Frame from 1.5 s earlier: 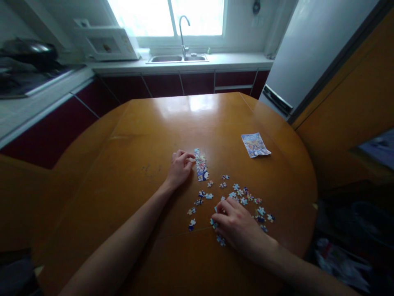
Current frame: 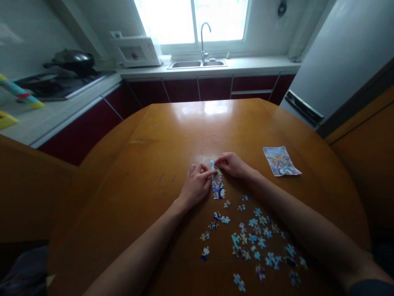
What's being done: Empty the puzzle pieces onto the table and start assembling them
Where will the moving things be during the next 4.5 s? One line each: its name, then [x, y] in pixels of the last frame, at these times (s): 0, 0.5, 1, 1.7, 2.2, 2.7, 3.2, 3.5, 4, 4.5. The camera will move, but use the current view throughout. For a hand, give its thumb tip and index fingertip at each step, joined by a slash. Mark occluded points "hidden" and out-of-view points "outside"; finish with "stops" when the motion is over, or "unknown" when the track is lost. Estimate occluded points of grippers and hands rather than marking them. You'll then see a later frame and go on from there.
left hand: [209, 178]/[217, 173] [209, 178]/[217, 173] [209, 178]/[218, 173] [209, 178]/[217, 172] [207, 177]/[214, 169] [206, 176]/[213, 170] [210, 177]/[217, 168] [209, 175]/[215, 166] [205, 174]/[212, 166] [206, 173]/[212, 166]
right hand: [219, 165]/[214, 168] [218, 166]/[214, 167] [218, 164]/[217, 164] [222, 165]/[219, 170] [224, 162]/[219, 167] [225, 161]/[221, 166] [224, 163]/[220, 169] [226, 162]/[221, 167] [229, 157]/[223, 158] [249, 159]/[242, 159]

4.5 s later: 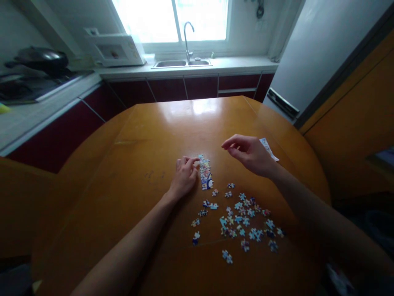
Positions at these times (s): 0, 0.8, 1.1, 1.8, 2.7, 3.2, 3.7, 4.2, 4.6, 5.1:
light blue puzzle piece: [243, 197] [243, 197] [243, 197] [244, 196] [233, 164] [221, 159] [247, 181] stops
right hand: [229, 149]/[223, 149] [265, 192]/[259, 191] [247, 195]/[240, 196] [247, 194]/[246, 198] [234, 163]/[234, 164] [221, 158]/[222, 159] [249, 181]/[247, 184] [250, 180]/[250, 181] [260, 199]/[258, 200] [249, 225]/[250, 225]

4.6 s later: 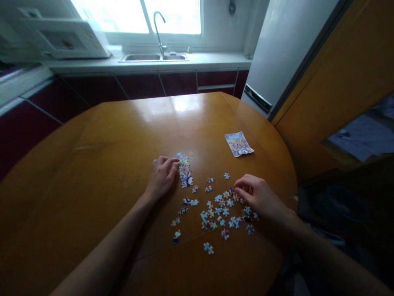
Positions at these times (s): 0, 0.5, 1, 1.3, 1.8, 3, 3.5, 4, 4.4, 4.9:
light blue puzzle piece: [225, 211] [225, 212] [226, 211] [231, 196] [230, 189] [235, 182] stops
light blue puzzle piece: [230, 202] [230, 202] [230, 202] [230, 202] [230, 202] [230, 202] [230, 202] [231, 199] [198, 156] [183, 155]
right hand: [237, 190]/[235, 192] [229, 216]/[230, 216] [227, 213]/[229, 215] [233, 195]/[230, 196] [232, 186]/[230, 188] [243, 171]/[238, 170] [236, 197]/[230, 201] [233, 198]/[232, 202] [198, 156]/[197, 156] [185, 155]/[182, 157]

